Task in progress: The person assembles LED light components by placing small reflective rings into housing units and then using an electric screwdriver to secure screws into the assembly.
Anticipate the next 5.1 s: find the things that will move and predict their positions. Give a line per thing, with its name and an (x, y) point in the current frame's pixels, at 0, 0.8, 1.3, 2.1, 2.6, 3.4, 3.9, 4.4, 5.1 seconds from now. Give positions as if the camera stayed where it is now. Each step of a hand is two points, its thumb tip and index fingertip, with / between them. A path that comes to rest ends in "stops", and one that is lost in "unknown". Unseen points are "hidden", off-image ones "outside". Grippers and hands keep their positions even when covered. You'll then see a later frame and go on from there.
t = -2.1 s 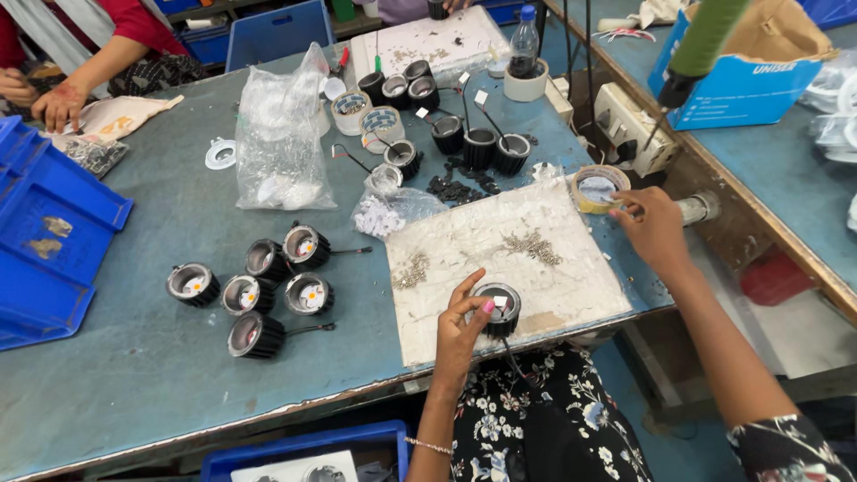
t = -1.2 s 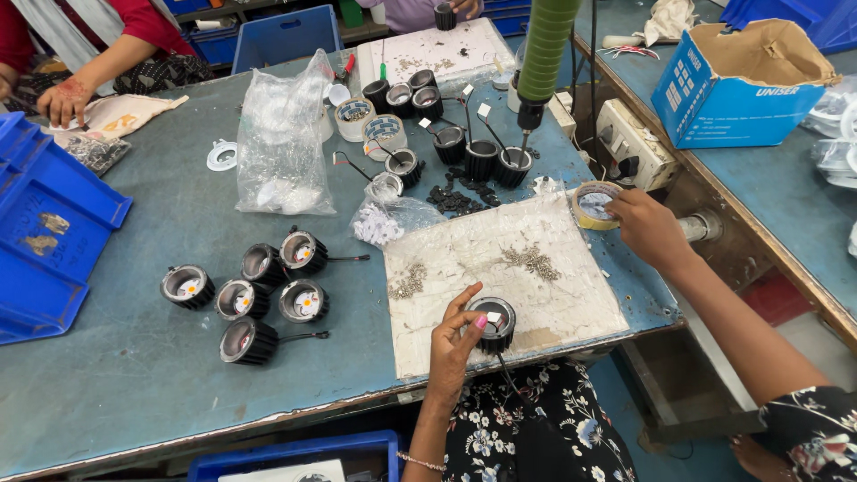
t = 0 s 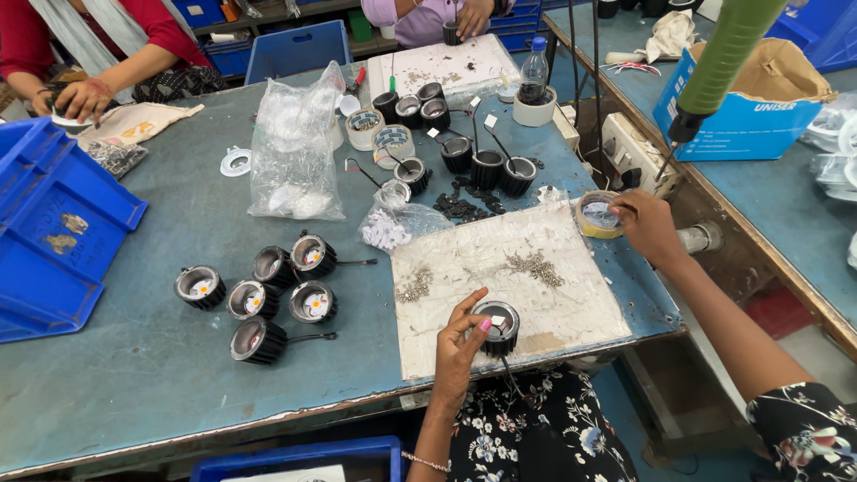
thin white applicator stick: (607, 212) (623, 211) (622, 209) (519, 312) (513, 323) (510, 334) (513, 332) (511, 325) (516, 330)
right hand: (618, 209)/(613, 201) (643, 204)/(639, 208) (644, 208)/(639, 206) (544, 306)/(534, 304) (542, 335)/(535, 320) (549, 359)/(526, 339) (545, 350)/(529, 336) (541, 330)/(530, 317) (551, 338)/(534, 327)

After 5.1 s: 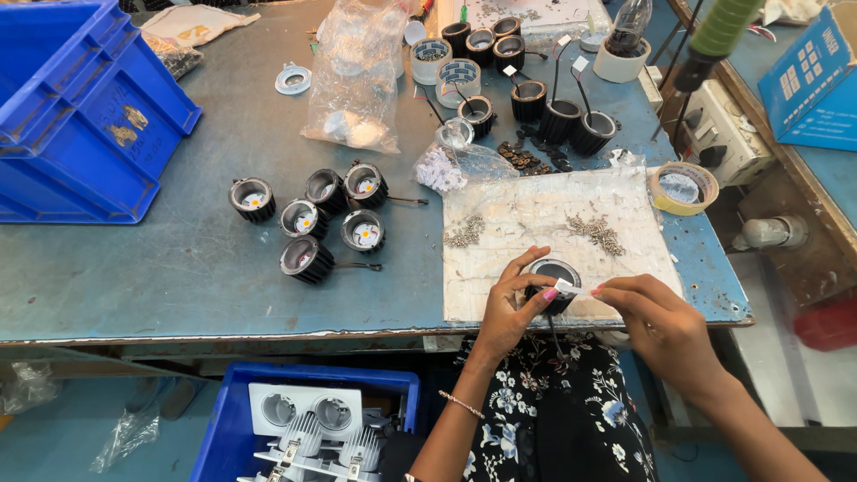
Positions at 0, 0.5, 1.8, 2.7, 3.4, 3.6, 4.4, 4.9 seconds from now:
thin white applicator stick: (578, 291) (582, 286) (582, 298) (587, 289) (587, 302) (583, 305) (695, 188) hidden
left hand: (555, 295)/(559, 286) (556, 297)/(561, 288) (557, 297)/(561, 289) (558, 299)/(562, 291) (558, 299)/(562, 290) (557, 299)/(561, 290) (549, 290)/(556, 283) (566, 321)/(566, 291)
right hand: (616, 305)/(601, 290) (614, 300)/(602, 288) (604, 324)/(601, 308) (610, 302)/(609, 289) (613, 331)/(610, 314) (608, 335)/(603, 317) (709, 191)/(709, 190) (586, 310)/(580, 297)

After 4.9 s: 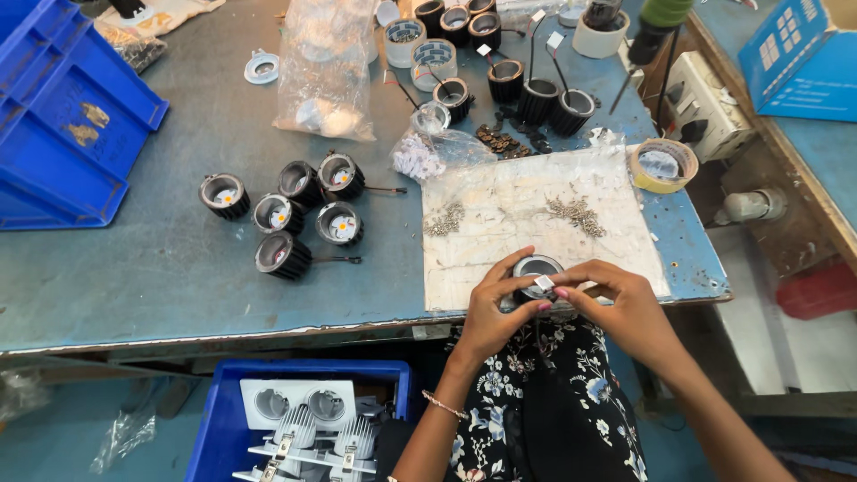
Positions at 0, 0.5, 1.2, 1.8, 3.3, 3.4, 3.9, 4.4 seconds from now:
left hand: (546, 307)/(546, 277) (553, 320)/(542, 299) (554, 321)/(545, 288) (547, 319)/(532, 285) (546, 321)/(531, 275) (546, 320)/(528, 275) (544, 326)/(528, 293) (537, 324)/(532, 290)
right hand: (565, 295)/(560, 282) (566, 296)/(565, 285) (557, 295)/(552, 284) (551, 296)/(548, 283) (557, 298)/(555, 280) (558, 299)/(556, 281) (552, 304)/(542, 290) (556, 309)/(536, 277)

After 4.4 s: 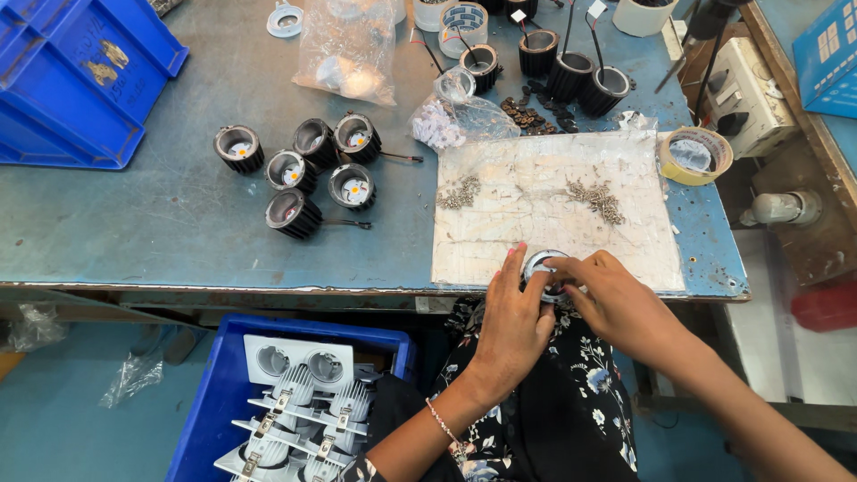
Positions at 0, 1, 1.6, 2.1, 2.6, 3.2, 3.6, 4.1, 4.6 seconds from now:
left hand: (546, 308)/(544, 273) (538, 305)/(540, 279) (537, 298)/(540, 270) (529, 293)/(539, 267) (528, 298)/(538, 278) (527, 298)/(527, 288) stops
right hand: (568, 294)/(550, 260) (569, 304)/(566, 288) (574, 299)/(561, 280) (594, 297)/(553, 280) (586, 305)/(554, 278) (570, 306)/(550, 280) (573, 306)/(552, 279) (576, 300)/(554, 276) (575, 300)/(551, 271)

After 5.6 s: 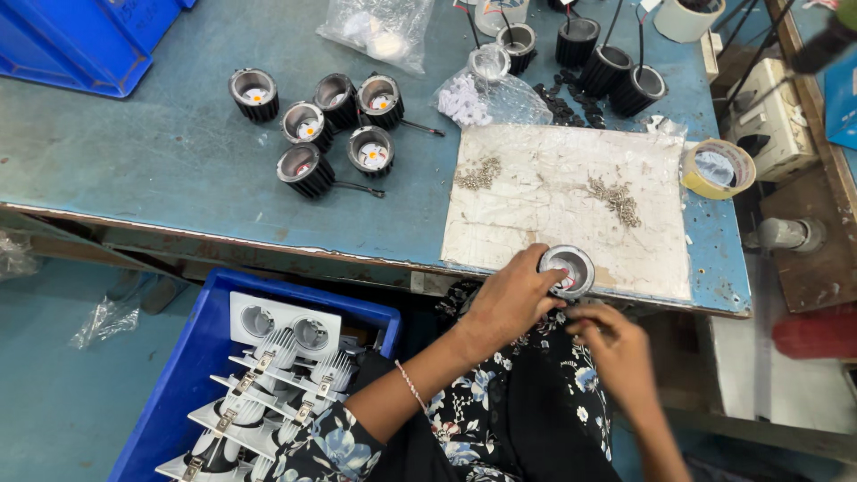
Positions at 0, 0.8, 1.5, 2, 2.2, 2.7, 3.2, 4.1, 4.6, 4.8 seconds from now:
small white plastic ring piece: hidden hidden hidden hidden hidden hidden hidden (524, 140) (565, 190) (578, 231)
small bunch of white plastic pieces: hidden hidden hidden hidden hidden hidden hidden (531, 137) (555, 164) (555, 164)
left hand: (560, 307)/(560, 272) (558, 306)/(560, 271) (548, 290)/(550, 263) (552, 299)/(551, 270) (553, 299)/(552, 274) (553, 301)/(552, 272) (561, 307)/(554, 274) stops
right hand: (587, 322)/(575, 309) (542, 307)/(549, 304) (593, 308)/(574, 279) (595, 311)/(579, 281) (595, 308)/(579, 279) (595, 308)/(577, 274) (558, 178)/(546, 161) (520, 137)/(534, 140) (574, 196)/(578, 187) (599, 239)/(600, 243)

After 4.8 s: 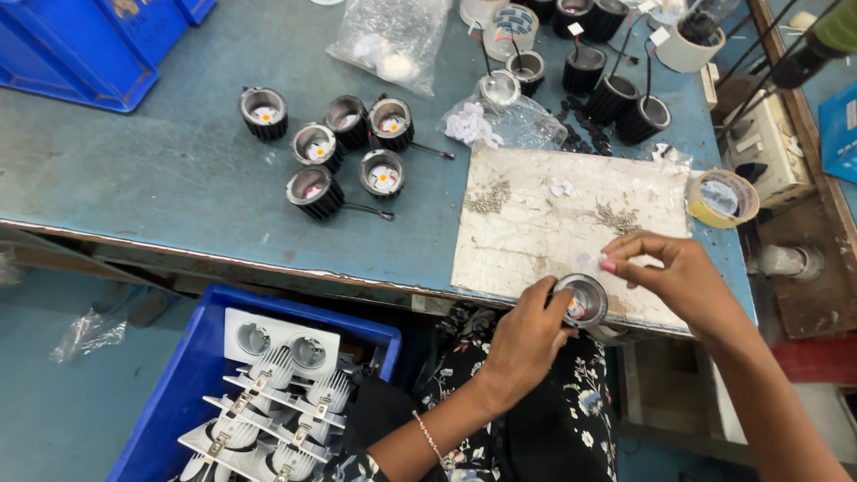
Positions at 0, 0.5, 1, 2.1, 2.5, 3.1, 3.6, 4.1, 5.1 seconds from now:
small white plastic ring piece: (589, 260) (577, 295) (577, 302) (577, 306) stops
left hand: (572, 334)/(568, 291) (566, 331)/(567, 278) (571, 333)/(571, 290) (573, 337)/(573, 298) (572, 337)/(577, 300) (572, 337)/(576, 304) (574, 342)/(579, 302) (567, 335)/(569, 311) (549, 334)/(567, 305)
right hand: (611, 269)/(611, 272) (579, 306)/(588, 297) (615, 287)/(613, 276) (616, 270)/(621, 272) (618, 271)/(622, 272) (620, 272)/(623, 273) (622, 273)/(624, 274) (622, 273)/(625, 273) (589, 343)/(589, 307)

